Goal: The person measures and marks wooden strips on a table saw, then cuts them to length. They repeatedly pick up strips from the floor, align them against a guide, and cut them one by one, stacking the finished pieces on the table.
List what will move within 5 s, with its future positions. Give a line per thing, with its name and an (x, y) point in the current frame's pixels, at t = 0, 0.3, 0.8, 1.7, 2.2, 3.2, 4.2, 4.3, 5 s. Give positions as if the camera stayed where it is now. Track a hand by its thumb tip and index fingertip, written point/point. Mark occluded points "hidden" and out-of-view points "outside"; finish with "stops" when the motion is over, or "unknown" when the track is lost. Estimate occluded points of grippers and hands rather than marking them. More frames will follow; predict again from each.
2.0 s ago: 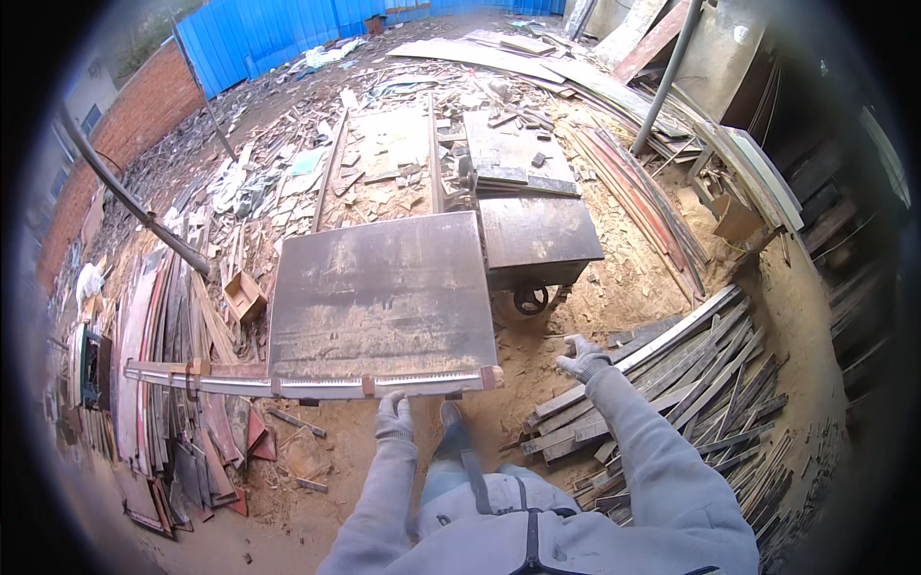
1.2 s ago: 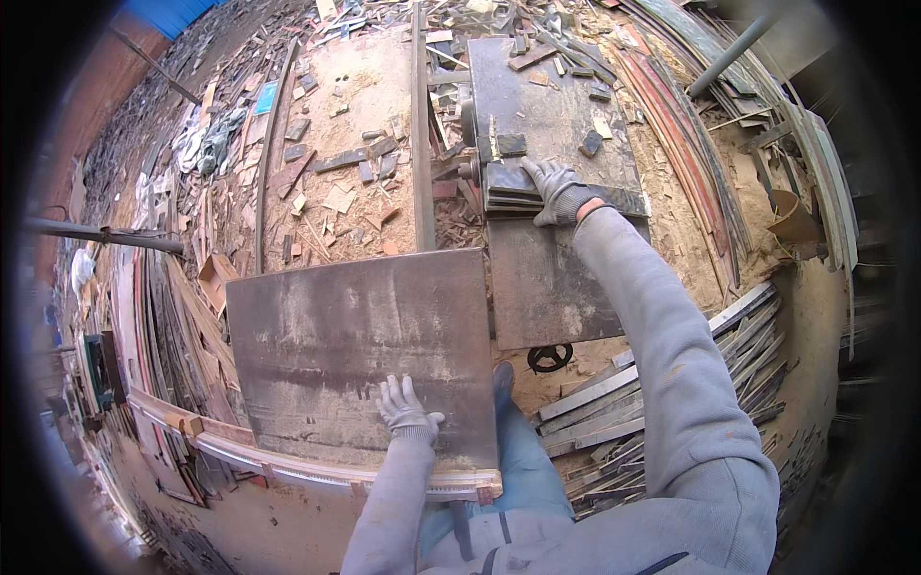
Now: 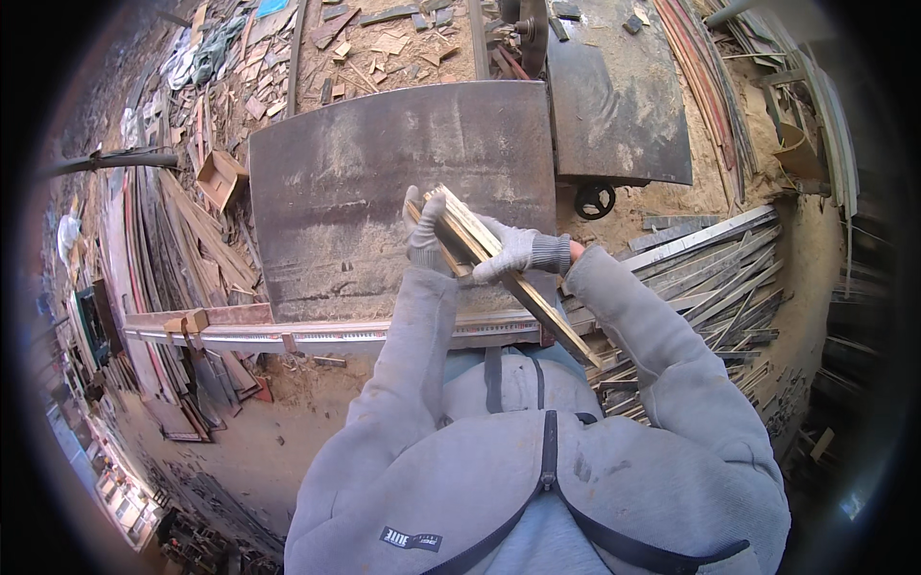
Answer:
long black plywood strip with yellow print: (515, 280) (489, 281) (457, 274) (465, 197) stops
bunch of short dark plywood pieces: (442, 239) (409, 256) (386, 263) (402, 267) (436, 267) (395, 271) (592, 338) (603, 343) (601, 299)
short black plywood piece: (475, 230) (445, 242) (405, 242) (450, 237) (491, 235) (547, 308) (573, 281) (572, 278) (575, 286)
left hand: (429, 196)/(420, 191) (384, 222)/(378, 215) (375, 224)/(384, 218) (411, 229)/(390, 208) (402, 221)/(412, 231) (387, 289)/(395, 291) (564, 292)/(577, 288) (558, 280)/(571, 279) (513, 255)/(481, 232)
right hand: (475, 280)/(469, 217) (510, 310)/(473, 244) (493, 299)/(443, 242) (474, 275)/(473, 246) (519, 268)/(515, 257) (562, 326)/(542, 307) (608, 332)/(611, 316) (598, 327)/(604, 310) (592, 306)/(601, 287)

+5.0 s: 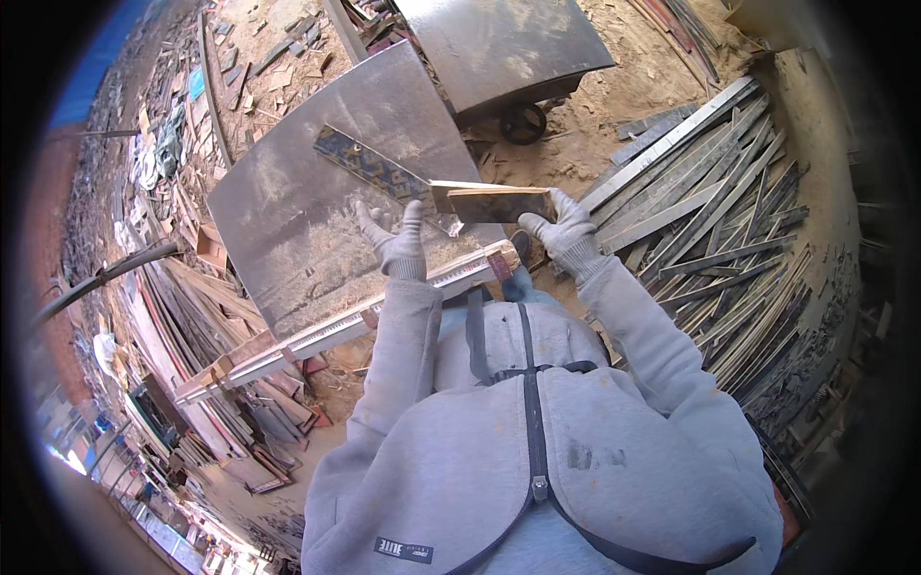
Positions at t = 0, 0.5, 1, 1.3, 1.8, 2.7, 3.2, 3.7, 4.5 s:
sliding metal saw table with ruler fence: (345, 194) (345, 194) (345, 194) (345, 194) (347, 168) (283, 49) (278, 35) (300, 106) (345, 176)
long black plywood strip with yellow print: (386, 175) (386, 175) (386, 175) (386, 175) (386, 175) (386, 175) (386, 175) (386, 175) (374, 128)
bunch of short dark plywood pieces: (492, 201) (487, 228) (483, 238) (485, 240) (471, 210) (386, 37) (372, 23) (455, 116) hidden
short black plywood piece: (499, 206) (493, 230) (485, 238) (487, 240) (474, 210) (388, 35) (374, 23) (456, 115) hidden
left hand: (416, 200)/(389, 192) (433, 238)/(422, 210) (466, 256)/(468, 226) (497, 282)/(462, 230) (477, 255)/(449, 196) (392, 73)/(367, 33) (378, 61)/(364, 19) (438, 130)/(431, 113) (391, 173)/(400, 182)
right hand: (525, 219)/(530, 197) (515, 226)/(521, 203) (513, 228)/(512, 210) (516, 233)/(513, 218) (504, 201)/(506, 196) (388, 71)/(392, 90) (404, 89)/(406, 108) (458, 124)/(472, 107) (694, 203)/(674, 199)

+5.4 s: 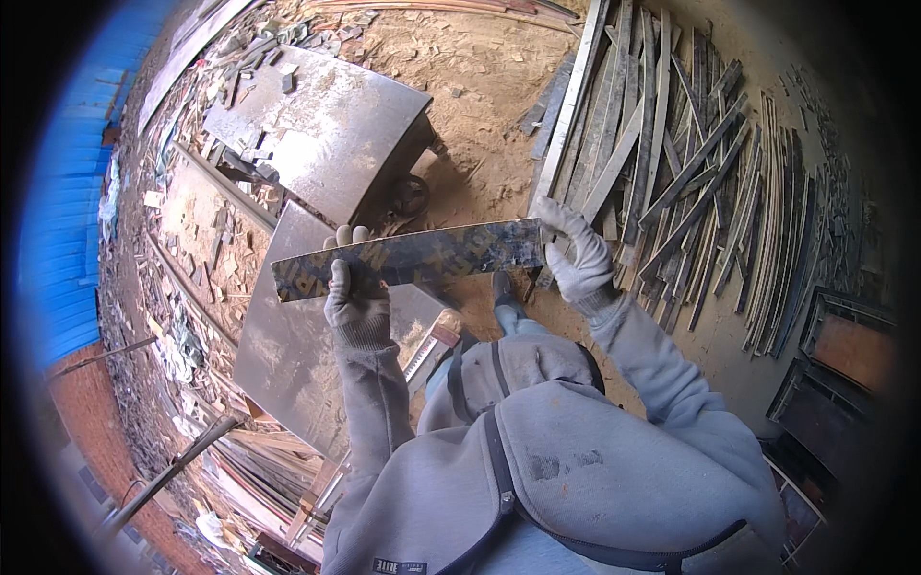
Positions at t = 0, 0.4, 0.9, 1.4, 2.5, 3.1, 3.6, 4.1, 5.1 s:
sliding metal saw table with ruler fence: (328, 338) (328, 338) (328, 338) (323, 331) (317, 335) (318, 335) (320, 329) (317, 331) (307, 316)
long black plywood strip with yellow print: (410, 257) (416, 271) (427, 293) (437, 287) (456, 245) (412, 272) (416, 314) (419, 293) (398, 302)
left hand: (335, 263)/(335, 237) (338, 324)/(340, 313) (465, 345)/(409, 320) (454, 336)/(407, 314) (443, 327)/(393, 307) (451, 336)/(387, 337) (451, 343)/(398, 317) (444, 337)/(393, 313) (392, 325)/(384, 320)
right hand: (545, 254)/(545, 209) (500, 216)/(493, 191) (504, 208)/(495, 198) (511, 230)/(484, 192) (518, 215)/(495, 193) (457, 252)/(432, 230) (468, 275)/(430, 258) (455, 265)/(420, 245) (425, 317)/(419, 279)

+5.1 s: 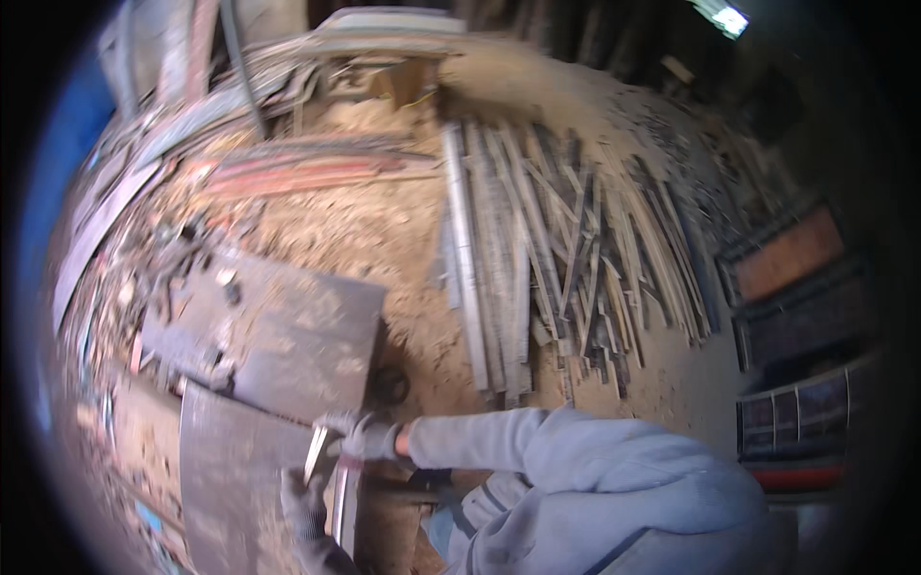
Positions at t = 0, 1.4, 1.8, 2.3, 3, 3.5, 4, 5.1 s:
long black plywood strip with yellow print: (315, 453) (679, 189) hidden hidden hidden hidden hidden hidden
left hand: (319, 476)/(310, 473) (451, 456)/(421, 438) (447, 479)/(433, 468) (459, 538)/(457, 531) outside/(514, 574) (561, 573)/(554, 571) outside outside
right hand: (337, 453)/(319, 422) (684, 227)/(676, 231) (615, 327)/(609, 323) (609, 472)/(605, 472) (655, 485)/(654, 487) (646, 455)/(643, 456) (625, 457)/(625, 457) outside

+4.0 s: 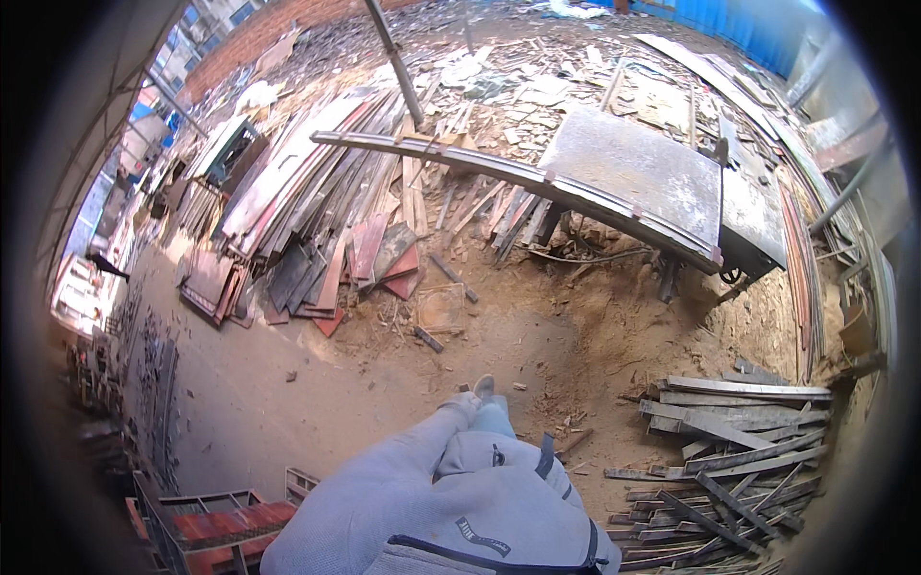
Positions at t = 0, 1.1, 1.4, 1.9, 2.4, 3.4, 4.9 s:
notched wooden stop block: (429, 142) (429, 142) (429, 142) (433, 152) (432, 151) (445, 161) (448, 163)
brass-coloured C-clamp: hidden (427, 149) (427, 149) (427, 156) (426, 157) (422, 155) (431, 170)
left hand: (476, 402)/(473, 404) (382, 275)/(385, 273) (411, 165)/(408, 150) (432, 161)/(435, 154) (432, 159)/(435, 153) (443, 171)/(444, 165) (446, 171)/(449, 166)
right hand: (597, 514)/(591, 517) (456, 217)/(462, 226) (421, 203)/(431, 204) (405, 206)/(411, 216) (414, 198)/(403, 210) (418, 201)/(417, 207) (419, 221)/(423, 219)

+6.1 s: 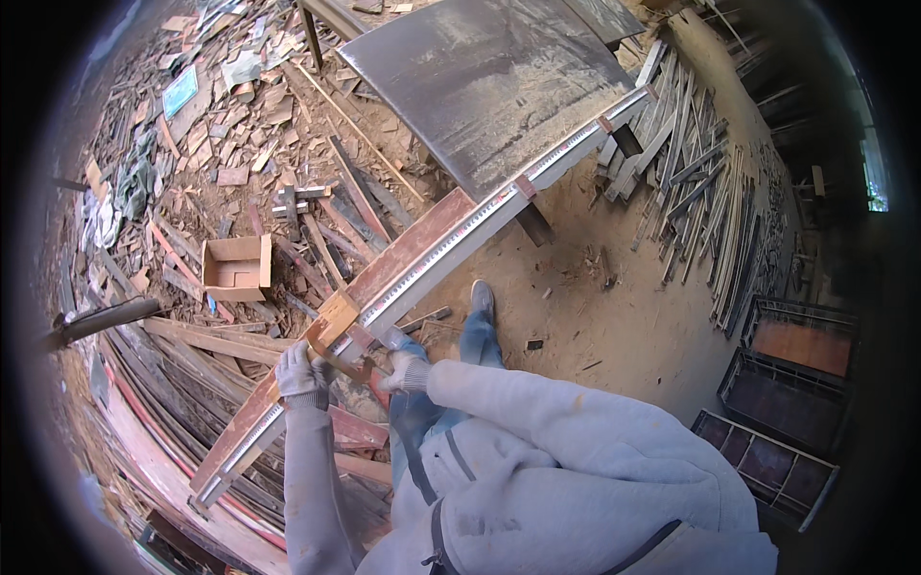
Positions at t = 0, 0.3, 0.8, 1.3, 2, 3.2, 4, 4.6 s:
sliding metal saw table with ruler fence: (486, 83) (486, 83) (486, 83) (486, 83) (490, 89) (495, 70) (518, 73) (518, 73)
notched wooden stop block: (317, 339) (312, 325) (399, 293) (447, 290) (498, 224) (492, 373) (552, 184) (527, 159)
brass-coloured C-clamp: (343, 367) (334, 379) (378, 350) (459, 333) (507, 245) (514, 383) (557, 204) (614, 161)
left hand: (326, 354)/(306, 340) (317, 350)/(297, 343) (401, 373)/(375, 287) (464, 315)/(432, 306) (520, 248)/(514, 227) (517, 367)/(483, 327) (583, 189)/(544, 188) (554, 190)/(518, 166)
right hand: (380, 386)/(386, 375) (359, 371)/(351, 369) (432, 313)/(418, 285) (485, 113)/(465, 141) (524, 96)/(525, 113) (568, 84)/(567, 102) (637, 102)/(606, 87) (647, 180)/(639, 188)

